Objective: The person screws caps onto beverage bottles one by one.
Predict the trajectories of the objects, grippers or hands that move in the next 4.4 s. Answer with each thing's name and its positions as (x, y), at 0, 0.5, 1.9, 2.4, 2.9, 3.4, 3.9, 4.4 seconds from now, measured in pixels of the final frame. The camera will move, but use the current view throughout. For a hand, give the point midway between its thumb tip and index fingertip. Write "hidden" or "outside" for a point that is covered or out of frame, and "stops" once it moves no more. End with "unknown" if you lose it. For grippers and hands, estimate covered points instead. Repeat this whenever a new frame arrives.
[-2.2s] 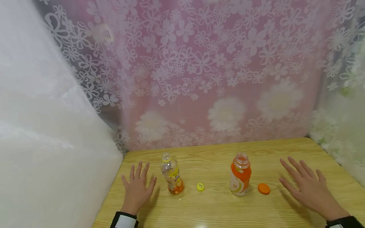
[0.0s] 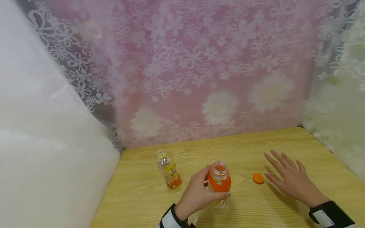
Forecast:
orange drink bottle: (219, 184) (203, 198) (210, 202) (212, 205) stops
orange bottle cap: (258, 179) (258, 179) (211, 178) (208, 188) (208, 186) (209, 187) stops
left hand: (229, 178) (210, 195) (218, 198) (220, 200) stops
right hand: (267, 164) (255, 168) (210, 182) (205, 192) (202, 188) (210, 191) (210, 191) (208, 194)

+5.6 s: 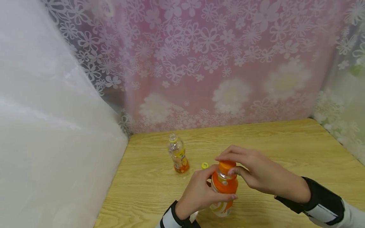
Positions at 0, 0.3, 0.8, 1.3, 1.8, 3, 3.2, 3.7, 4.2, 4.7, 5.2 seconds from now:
orange drink bottle: (224, 190) (222, 188) (222, 184) (157, 162) (140, 134) stops
orange bottle cap: (227, 167) (226, 165) (225, 160) (142, 140) (131, 120) (135, 119) stops
clear bottle with yellow label: (179, 155) (179, 155) (179, 155) (179, 155) (179, 155) (179, 155) (179, 155) (179, 154) (215, 194) (225, 200) (219, 194)
left hand: (234, 182) (233, 179) (233, 175) (164, 154) (143, 127) (143, 126) (169, 141) (185, 146) (222, 186) (235, 195) (227, 189)
right hand: (224, 167) (223, 166) (225, 162) (231, 160) (243, 159) (250, 164) (248, 163) (246, 161) (219, 166) (202, 173) (207, 162)

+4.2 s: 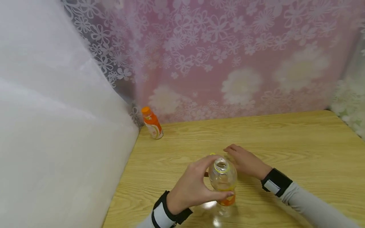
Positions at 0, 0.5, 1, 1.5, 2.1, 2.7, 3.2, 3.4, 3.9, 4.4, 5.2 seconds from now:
clear bottle with yellow label: (224, 181) (234, 187) (227, 182) (227, 176) (227, 177) (228, 177) (228, 176) (228, 175) (229, 176) stops
yellow bottle cap: (212, 155) (211, 157) (217, 150) (231, 145) (225, 158) (228, 157) (227, 158) (228, 155) (230, 156) (229, 160) (233, 156)
left hand: (231, 174) (243, 183) (235, 177) (236, 170) (236, 167) (237, 172) (237, 170) (237, 168) (238, 170) (238, 168) (241, 166)
right hand: (227, 157) (211, 163) (216, 153) (231, 147) (225, 160) (227, 160) (228, 158) (228, 157) (228, 159) (233, 159) (235, 157)

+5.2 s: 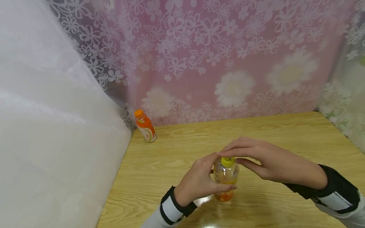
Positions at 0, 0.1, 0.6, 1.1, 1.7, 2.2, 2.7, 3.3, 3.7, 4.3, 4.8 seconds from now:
clear bottle with yellow label: (225, 179) (226, 180) (226, 182) (225, 181) (223, 179) (225, 178) (226, 185) (220, 175) (221, 178) (218, 176) (202, 152)
yellow bottle cap: (228, 161) (229, 162) (228, 162) (227, 163) (224, 161) (227, 152) (230, 164) (223, 154) (224, 155) (220, 156) (195, 132)
left hand: (235, 170) (236, 171) (235, 176) (234, 172) (233, 173) (233, 166) (237, 176) (227, 167) (229, 169) (225, 170) (205, 142)
right hand: (230, 161) (229, 162) (229, 164) (228, 163) (225, 163) (229, 154) (229, 166) (223, 158) (223, 158) (218, 159) (223, 141)

